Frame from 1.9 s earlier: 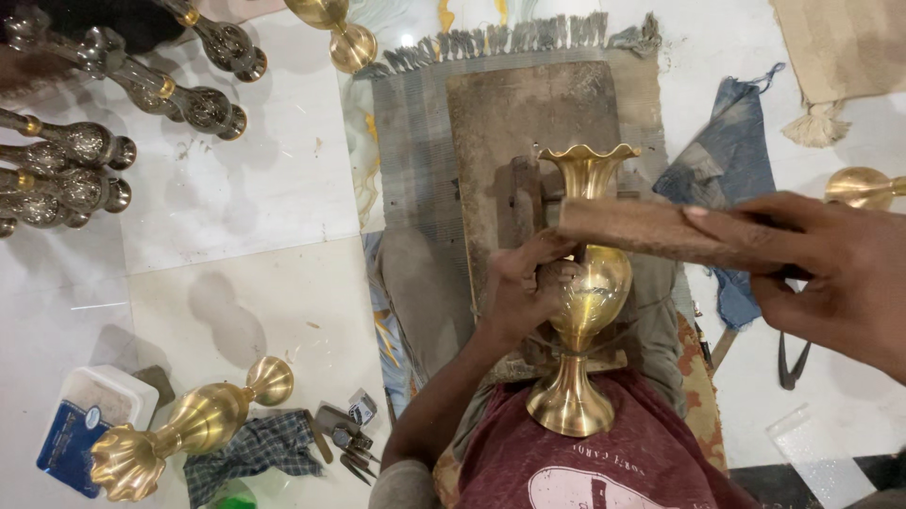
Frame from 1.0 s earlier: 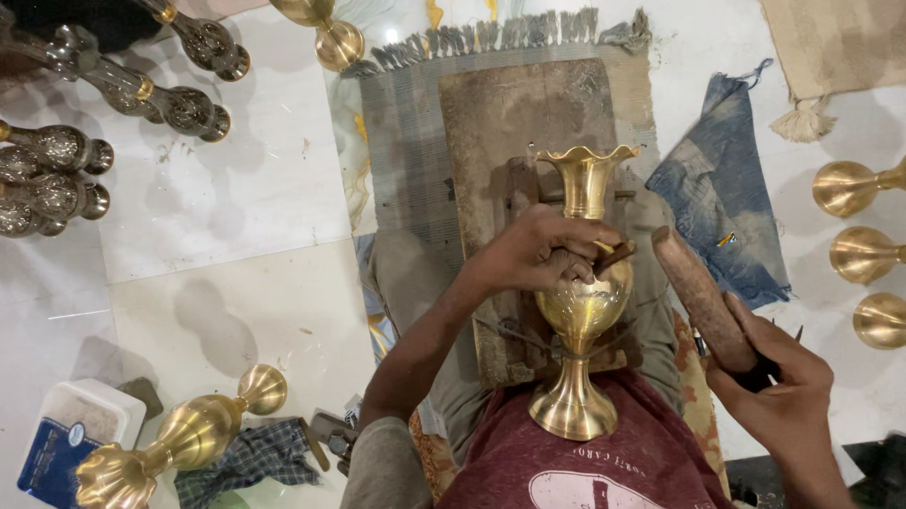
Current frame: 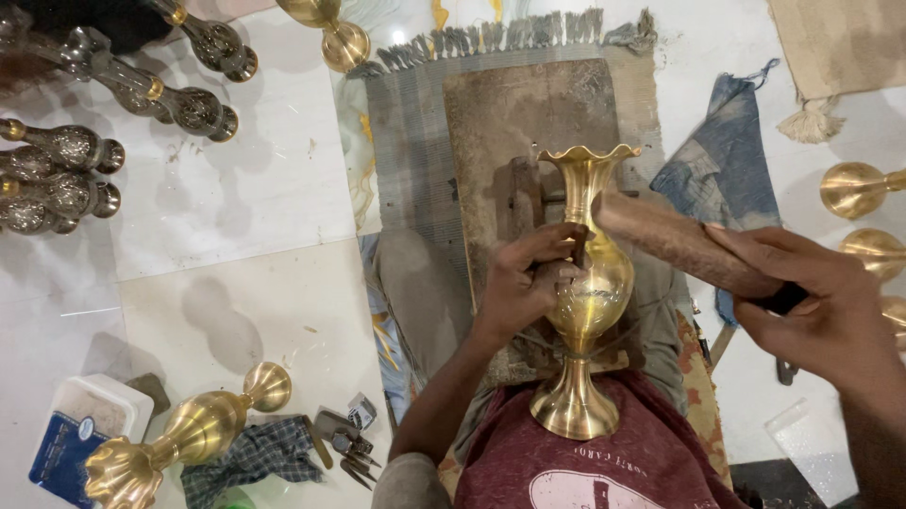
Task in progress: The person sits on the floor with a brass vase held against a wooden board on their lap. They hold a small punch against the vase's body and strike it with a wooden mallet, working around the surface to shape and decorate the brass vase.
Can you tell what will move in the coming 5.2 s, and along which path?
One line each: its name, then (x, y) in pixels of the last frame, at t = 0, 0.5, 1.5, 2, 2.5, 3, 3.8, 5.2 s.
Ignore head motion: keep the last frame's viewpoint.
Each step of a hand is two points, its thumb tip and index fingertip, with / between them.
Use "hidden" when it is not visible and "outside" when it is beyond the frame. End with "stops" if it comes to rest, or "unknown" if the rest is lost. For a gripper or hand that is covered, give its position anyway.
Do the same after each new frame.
wooden mallet stick: (694, 252) (691, 202) (699, 282) (702, 281) (741, 236) (759, 235) (644, 479) (698, 360)
small metal punch: (578, 252) (568, 264) (583, 272) (593, 266) (576, 265) (519, 235) hidden (650, 245)
left hand: (575, 266)/(581, 225) (563, 273)/(568, 248) (587, 302)/(596, 251) (570, 285)/(610, 251) (560, 275)/(576, 242) (524, 245)/(511, 212) (428, 281)/(404, 301) (647, 266)/(664, 239)
right hand: (744, 312)/(718, 228) (715, 263)/(709, 171) (774, 336)/(741, 266) (752, 326)/(746, 272) (761, 286)/(755, 197) (754, 287)/(773, 249) (645, 440)/(625, 417) (657, 402)/(667, 388)

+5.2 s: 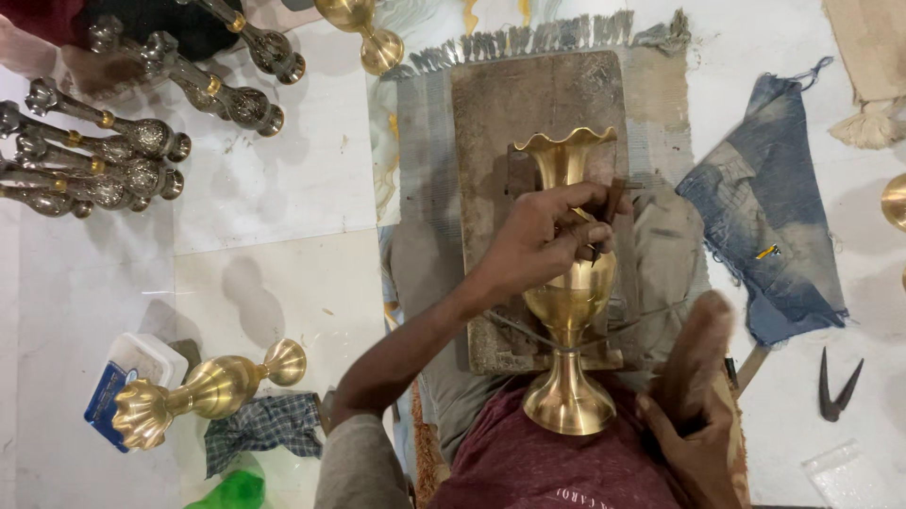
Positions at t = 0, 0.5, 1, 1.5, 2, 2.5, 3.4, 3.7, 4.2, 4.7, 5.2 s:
wooden mallet stick: (694, 362) (670, 327) (742, 301) (719, 329) (759, 372) (726, 365) (722, 277) (742, 225) (684, 180) (679, 260) (756, 278)
small metal punch: (609, 212) (634, 227) (649, 245) (651, 265) (641, 273) (631, 274) (603, 236) (580, 225) (554, 228) (596, 236) (624, 254)
left hand: (604, 234)/(624, 207) (598, 242)/(650, 213) (619, 252)/(660, 236) (616, 262)/(663, 264) (601, 270)/(641, 279) (604, 272)/(634, 280) (585, 256)/(615, 228) (552, 254)/(586, 211) (535, 252)/(548, 213) (566, 264)/(602, 215) (591, 259)/(636, 245)
right hand: (645, 403)/(658, 390) (652, 384)/(670, 356) (729, 368)/(765, 313) (702, 387)/(736, 341) (684, 400)/(736, 370) (688, 407)/(739, 372) (744, 346)/(757, 271) (781, 304)/(775, 208) (793, 249)/(718, 166) (661, 320)/(677, 257) (744, 343)/(779, 283)

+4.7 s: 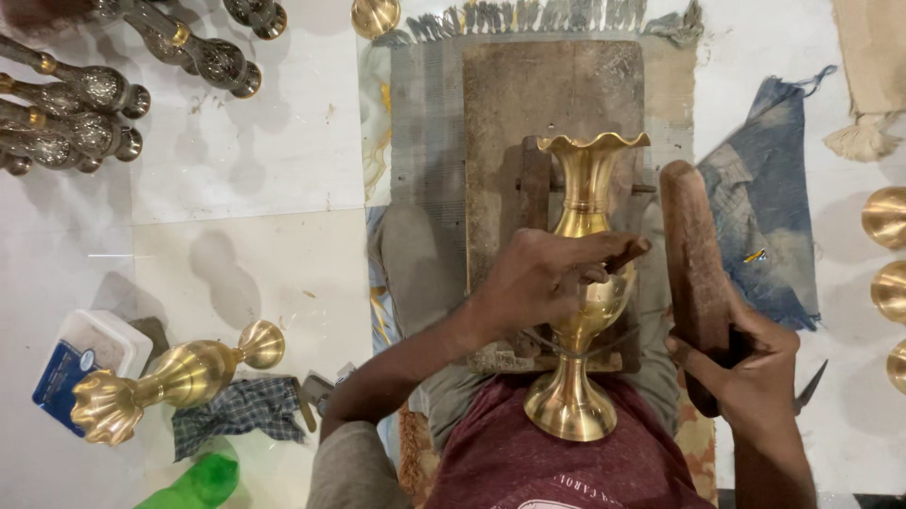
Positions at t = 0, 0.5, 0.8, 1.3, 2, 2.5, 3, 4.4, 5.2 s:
wooden mallet stick: (698, 283) (776, 310) (744, 344) (703, 403) (713, 397) (811, 385) (724, 282) (609, 420) (792, 333)
small metal punch: (623, 257) (646, 276) (648, 283) (632, 324) (624, 310) (597, 283) (577, 268) (637, 248) (655, 281)
left hand: (586, 282)/(632, 238) (609, 277)/(662, 269) (614, 285)/(661, 279) (612, 299)/(637, 317) (585, 279)/(626, 301) (583, 294)/(621, 277) (572, 286)/(587, 259) (605, 277)/(652, 225) (617, 283)/(678, 274)
right hand: (675, 342)/(696, 280) (757, 373)/(800, 318) (735, 401)/(768, 359) (667, 424)/(694, 423) (694, 428)/(725, 411) (747, 395)/(777, 340) (801, 350)/(790, 266) (626, 443)/(618, 403) (741, 383)/(768, 346)

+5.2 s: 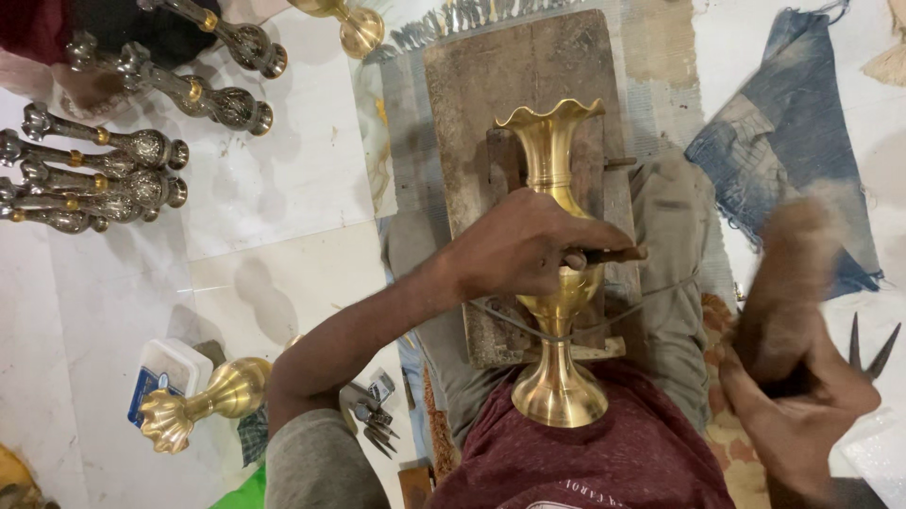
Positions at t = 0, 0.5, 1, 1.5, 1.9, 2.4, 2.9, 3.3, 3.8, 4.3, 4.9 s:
wooden mallet stick: (784, 294) (702, 369) (694, 334) (679, 254) (656, 214) (669, 185) (669, 236) (793, 222) (811, 341) (691, 359) (670, 243)
small metal punch: (613, 256) (607, 293) (587, 272) (538, 259) (537, 249) (521, 238) (568, 252) (575, 255) (584, 287) (578, 300) (525, 270)
left hand: (577, 263)/(634, 246) (574, 275)/(623, 285) (579, 305)/(611, 272) (548, 281)/(559, 227) (525, 266)/(531, 235) (524, 252)/(521, 217) (555, 280)/(569, 224) (551, 273)/(581, 234) (572, 288)/(609, 279) (563, 316)/(595, 295) (519, 291)/(524, 245)
right hand: (733, 355)/(759, 312) (672, 399)/(682, 394) (714, 386)/(706, 394) (760, 320)/(721, 238) (765, 272)/(685, 189) (656, 267)/(676, 193) (690, 311)/(704, 239) (753, 302)/(771, 249) (718, 365)/(728, 331) (691, 404)/(727, 376) (765, 314)/(713, 227)

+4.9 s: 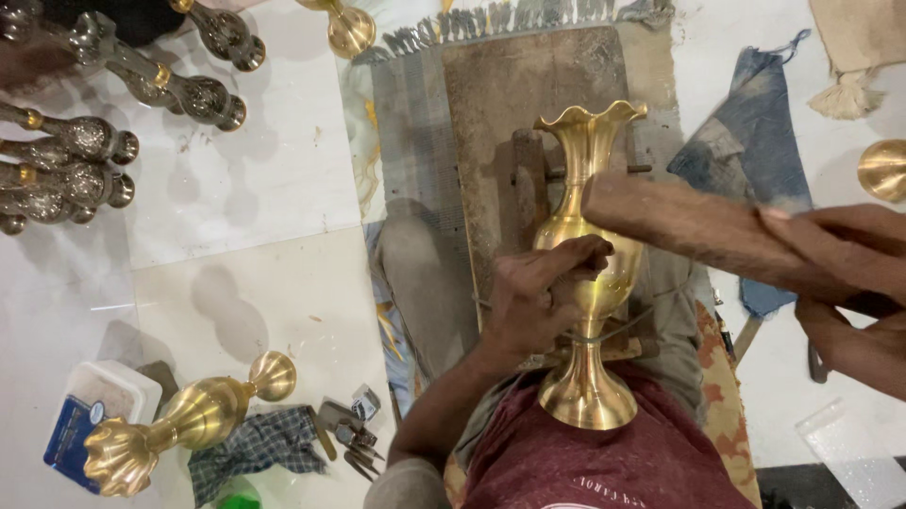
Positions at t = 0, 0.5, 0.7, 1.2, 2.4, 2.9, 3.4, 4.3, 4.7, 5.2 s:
wooden mallet stick: (722, 240) (673, 220) (672, 210) (766, 201) (732, 371) (703, 375) (774, 302) (610, 280) (623, 447) (669, 389)
small metal punch: (592, 264) (567, 258) (576, 258) (608, 256) (646, 299) (634, 315) (611, 282) (593, 261) (584, 250) (650, 257)
left hand: (582, 286)/(595, 238) (559, 272)/(570, 246) (577, 261)/(578, 237) (594, 284)/(614, 234) (619, 321)/(660, 298) (610, 310)/(652, 313) (573, 293)/(607, 272) (537, 273)/(536, 260) (594, 257)/(597, 230) (615, 275)/(663, 230)
right hand: (816, 305)/(774, 222) (817, 248)/(702, 188) (754, 278)/(701, 185) (772, 286)/(797, 196) (727, 398)/(760, 379) (714, 401)/(747, 378) (774, 348)/(830, 272) (748, 326)/(641, 283) (645, 453)/(639, 404) (668, 407)/(670, 379)

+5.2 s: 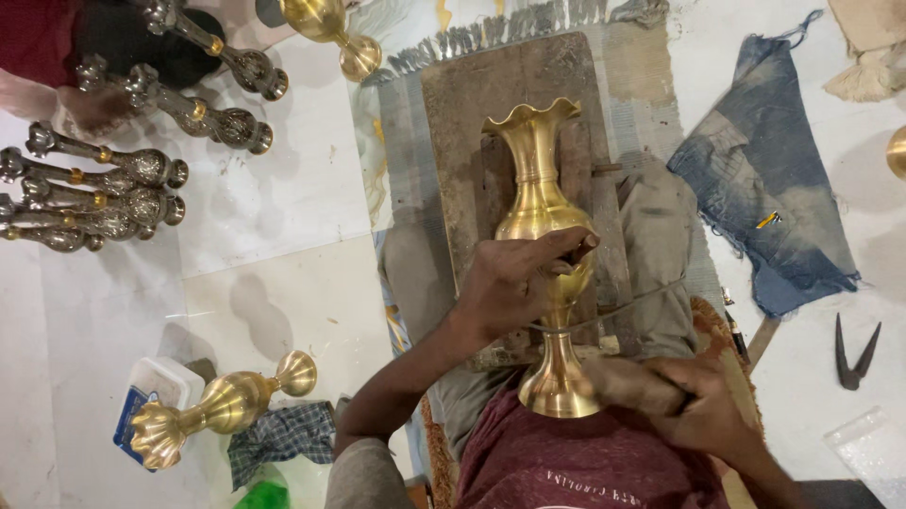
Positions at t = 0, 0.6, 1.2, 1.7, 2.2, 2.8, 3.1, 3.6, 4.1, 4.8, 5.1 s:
wooden mallet stick: (637, 386) (747, 256) (712, 342) (707, 386) (657, 351) (653, 302) (604, 259) (619, 255) (654, 302) (694, 365) (655, 372)
small metal punch: (578, 252) (586, 256) (607, 281) (597, 306) (580, 292) (530, 277) (538, 273) (552, 266) (563, 274) (589, 303) (579, 320)
left hand: (550, 270)/(583, 225) (577, 283)/(585, 245) (572, 299)/(627, 270) (578, 313)/(615, 304) (563, 307)/(601, 289) (535, 285)/(548, 255) (515, 299)/(511, 273) (542, 276)/(554, 246) (574, 320)/(582, 267) (568, 318)/(601, 295) (571, 320)/(605, 315)
right hand: (636, 405)/(637, 376) (747, 321)/(772, 232) (697, 380)/(743, 338) (670, 394)/(688, 387) (661, 392)/(687, 365) (709, 360)/(696, 288) (685, 317)/(632, 230) (620, 325)/(641, 256) (716, 358)/(739, 299) (686, 400)/(719, 379) (655, 403)/(693, 392)

